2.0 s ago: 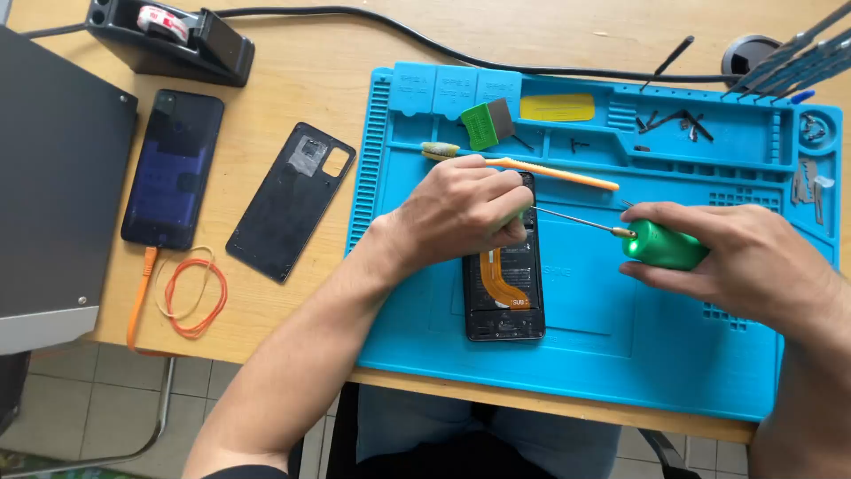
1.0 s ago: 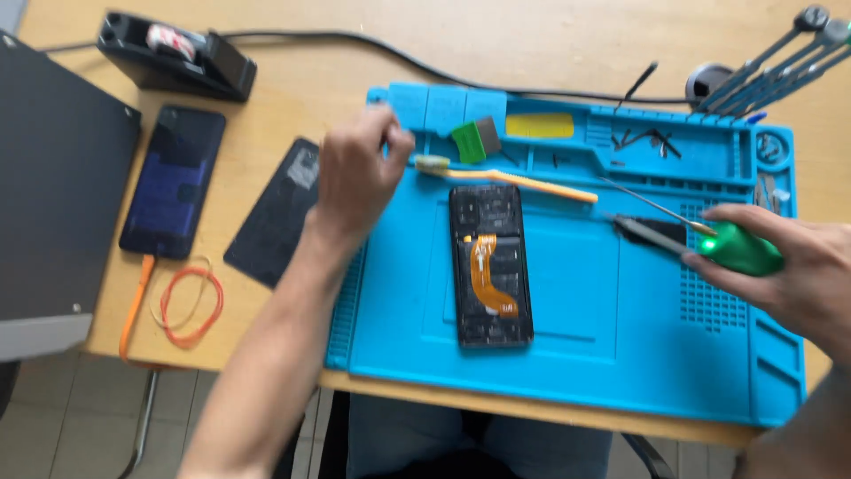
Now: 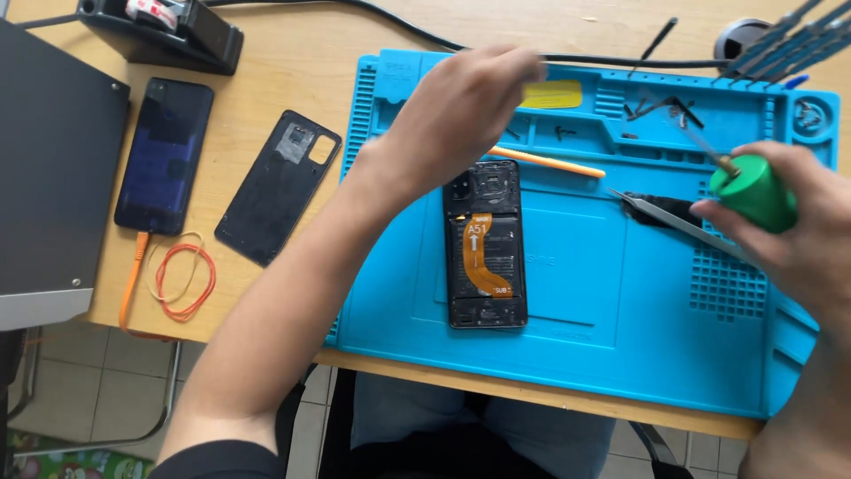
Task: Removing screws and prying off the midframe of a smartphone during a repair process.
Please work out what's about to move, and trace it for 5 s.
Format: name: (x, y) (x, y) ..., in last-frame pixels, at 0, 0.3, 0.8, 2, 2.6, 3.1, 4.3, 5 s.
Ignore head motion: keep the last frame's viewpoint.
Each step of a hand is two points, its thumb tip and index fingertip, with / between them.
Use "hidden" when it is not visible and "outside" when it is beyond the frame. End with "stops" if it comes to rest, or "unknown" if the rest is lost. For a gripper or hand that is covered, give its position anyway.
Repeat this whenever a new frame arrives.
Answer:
green rotary tool with long metal rod: (751, 190) (627, 242) (648, 245) (628, 246) (624, 243) (624, 244) (621, 248) (644, 247)
opened black smartphone with orange flex cable: (484, 245) (484, 245) (472, 246) (463, 246) (467, 249) (471, 252) (468, 253) (460, 252)
left hand: (522, 79)/(531, 84) (479, 143)/(489, 133) (490, 158)/(499, 146) (488, 127)/(473, 146) (499, 154)/(493, 138) (486, 167)/(479, 164) (490, 168)/(479, 163) (493, 170)/(472, 163)
right hand: (695, 217)/(734, 154) (600, 267)/(620, 211) (620, 273)/(630, 205) (601, 269)/(616, 211) (597, 267)/(613, 210) (600, 266)/(610, 206) (596, 265)/(606, 211) (614, 278)/(626, 208)

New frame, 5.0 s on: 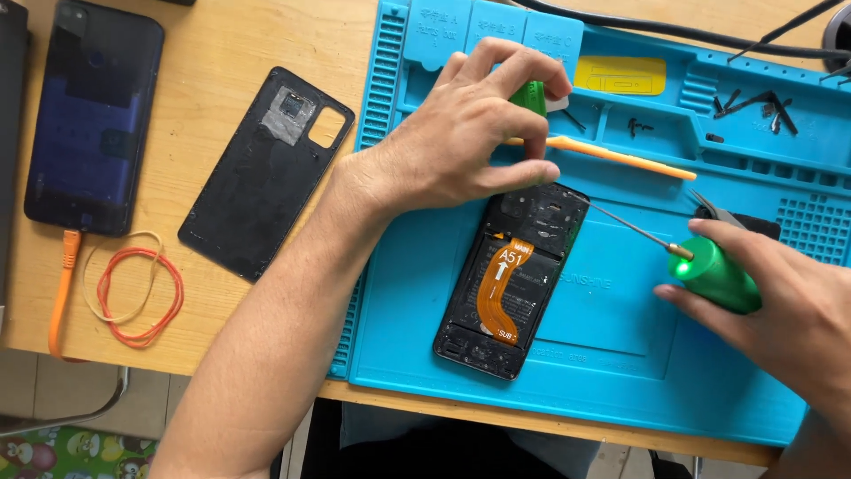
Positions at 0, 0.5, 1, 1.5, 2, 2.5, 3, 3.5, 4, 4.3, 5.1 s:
green rotary tool with long metal rod: (710, 273) (698, 278) (696, 278) (691, 285) (688, 284) (686, 284) (685, 283) (679, 282) (674, 282) (669, 279) (667, 279)
left hand: (558, 178)/(530, 165) (561, 155)/(514, 171) (548, 197)/(509, 170) (542, 199)/(510, 169) (543, 203)/(510, 170) (545, 202)/(511, 172) (545, 200)/(516, 167) (546, 198)/(515, 169) (542, 198)/(518, 173) stops
right hand: (667, 302)/(694, 225) (660, 305)/(690, 246) (660, 302)/(691, 249) (658, 316)/(680, 250) (655, 316)/(681, 249) (649, 314)/(676, 249) (650, 313)/(677, 246) (645, 307)/(673, 246) (642, 309)/(669, 248) stops

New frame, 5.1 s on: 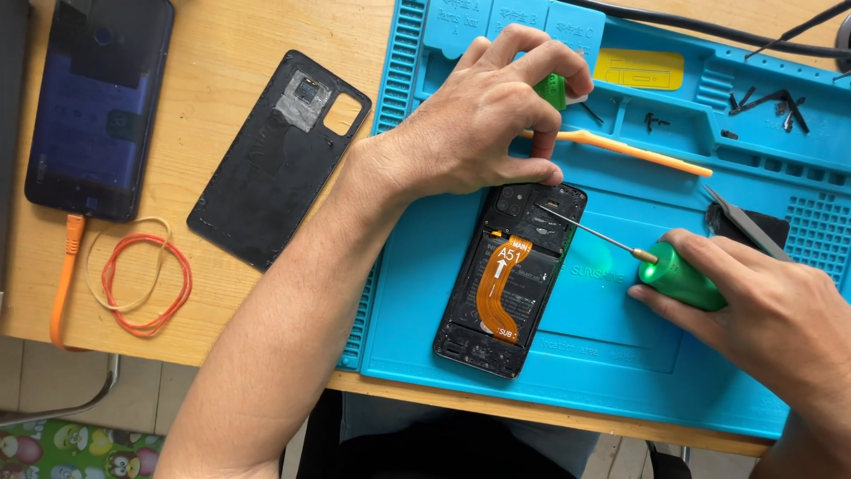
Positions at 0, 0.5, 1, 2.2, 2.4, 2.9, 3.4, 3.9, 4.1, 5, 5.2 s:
green rotary tool with long metal rod: (675, 274) (699, 275) (718, 279) (738, 281) (729, 287) (709, 295) (712, 325) (710, 324) (714, 325) (708, 324) (707, 322)
opened black smartphone with orange flex cable: (509, 277) (514, 282) (552, 305) (561, 319) (561, 319) (555, 297) (552, 300) (548, 305) stops
left hand: (558, 187)/(538, 161) (537, 203)/(521, 174) (529, 401)/(516, 254) (566, 394)/(596, 359) (484, 403)/(430, 392) (513, 296)/(566, 188) (519, 305)/(554, 196) (513, 310)/(546, 200) stops
right hand: (645, 305)/(674, 241) (660, 307)/(677, 235) (681, 304)/(705, 237) (711, 297)/(716, 234) (697, 305)/(709, 278) (675, 320)/(686, 267) (673, 342)/(702, 297) (673, 339)/(712, 295) (676, 345)/(711, 297) (673, 342)/(705, 289) (670, 342)/(704, 289)

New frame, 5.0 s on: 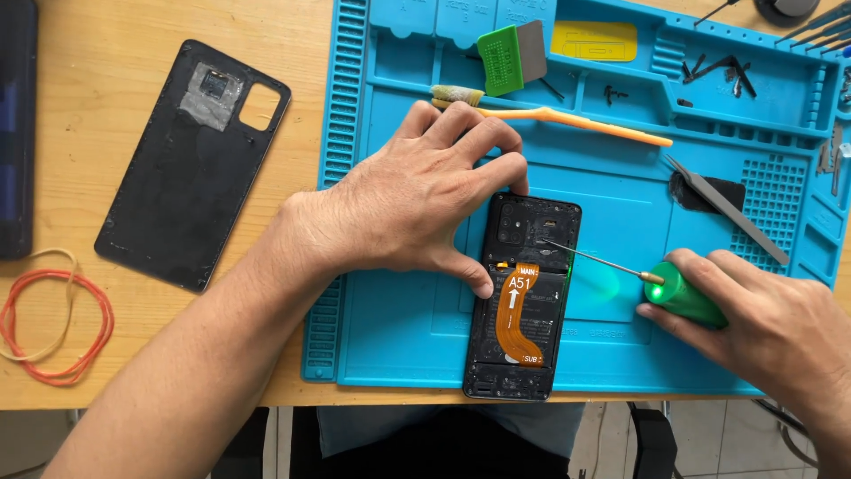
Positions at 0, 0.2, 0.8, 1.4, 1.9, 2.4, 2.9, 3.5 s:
green rotary tool with long metal rod: (679, 294) (678, 293) (668, 293) (667, 291) (666, 289) (664, 287) (662, 282) (665, 278)
left hand: (489, 305)/(510, 187) (490, 303)/(511, 187) (488, 304)/(514, 187) (489, 305)/(511, 188) (490, 305)/(513, 188) (492, 306)/(515, 188) (491, 302)/(520, 193) (497, 302)/(529, 194)
right hand: (648, 316)/(673, 260) (645, 316)/(673, 260) (637, 317)/(664, 261) (637, 320)/(661, 257) (638, 319)/(662, 258) (636, 317)/(660, 257) (630, 308)/(658, 253) (627, 305)/(658, 259)

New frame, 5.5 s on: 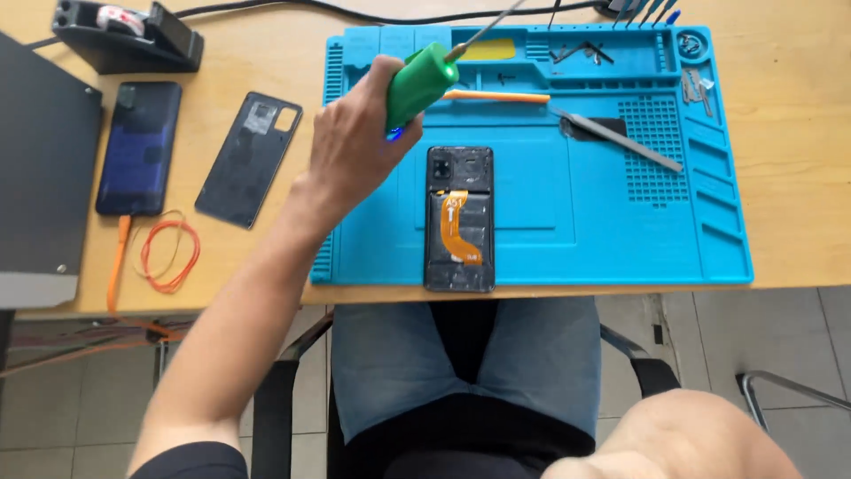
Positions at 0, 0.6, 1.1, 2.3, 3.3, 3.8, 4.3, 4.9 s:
green rotary tool with long metal rod: (420, 82) (437, 76) (455, 108) (465, 120) (428, 69) (431, 73) (434, 75) (449, 77)
grey metal tweezers: (618, 138) (629, 107) (640, 75) hidden (544, 80) (555, 83) (560, 83) (566, 82)
left hand: (418, 118)/(399, 81) (431, 106)/(425, 52) (448, 129)/(449, 74) (455, 145)/(455, 88) (429, 95)/(415, 50) (432, 101)/(418, 54) (434, 102)/(421, 57) (455, 112)/(438, 46)
right hand: (505, 451)/(517, 407) (564, 142)/(573, 136) (612, 68)/(609, 55) (618, 68)/(605, 79) (525, 78)/(521, 71) (535, 91)/(528, 79) (529, 82)/(529, 76) (507, 83)/(498, 29)

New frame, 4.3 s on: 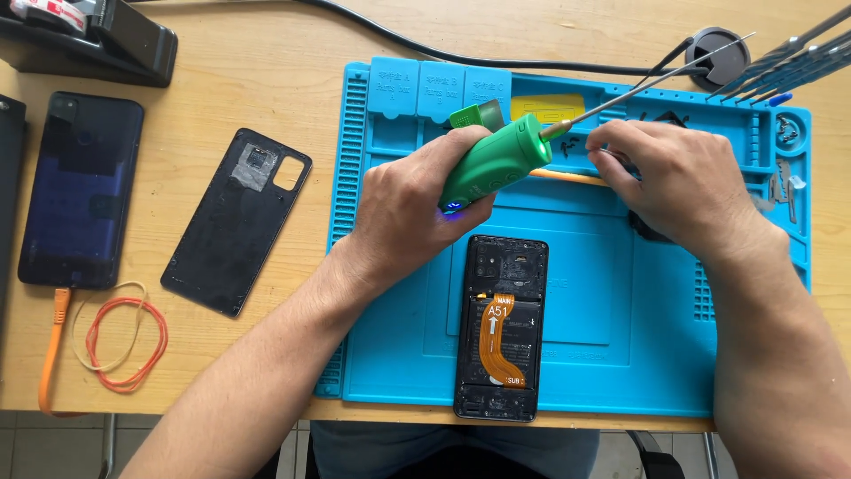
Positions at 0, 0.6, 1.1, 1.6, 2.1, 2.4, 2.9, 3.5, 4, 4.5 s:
green rotary tool with long metal rod: (497, 160) (525, 179) (775, 146) (678, 252) (662, 294) (660, 299) (659, 300) (652, 299) (644, 299) (639, 299)
opened black smartphone with orange flex cable: (501, 327) (501, 327) (505, 324) (505, 295) (504, 302) stops
grey metal tweezers: (641, 173) (666, 196) stops
left hand: (491, 190)/(485, 137) (522, 216)/(521, 145) (511, 458)/(573, 382) (562, 370)/(579, 347) (586, 385)/(611, 317) (588, 384)/(609, 317) (589, 384)/(609, 313) (585, 381)/(608, 314) (582, 381)/(604, 316) (583, 377)/(598, 323)
right hand: (597, 157)/(597, 148) (614, 220)/(605, 134) (715, 152)/(783, 74) (650, 289)/(657, 218) (641, 317)/(644, 267) (638, 319)/(641, 273) (632, 319)/(638, 271) (627, 320)/(631, 268) (622, 323)/(625, 267) (615, 317)/(621, 268)

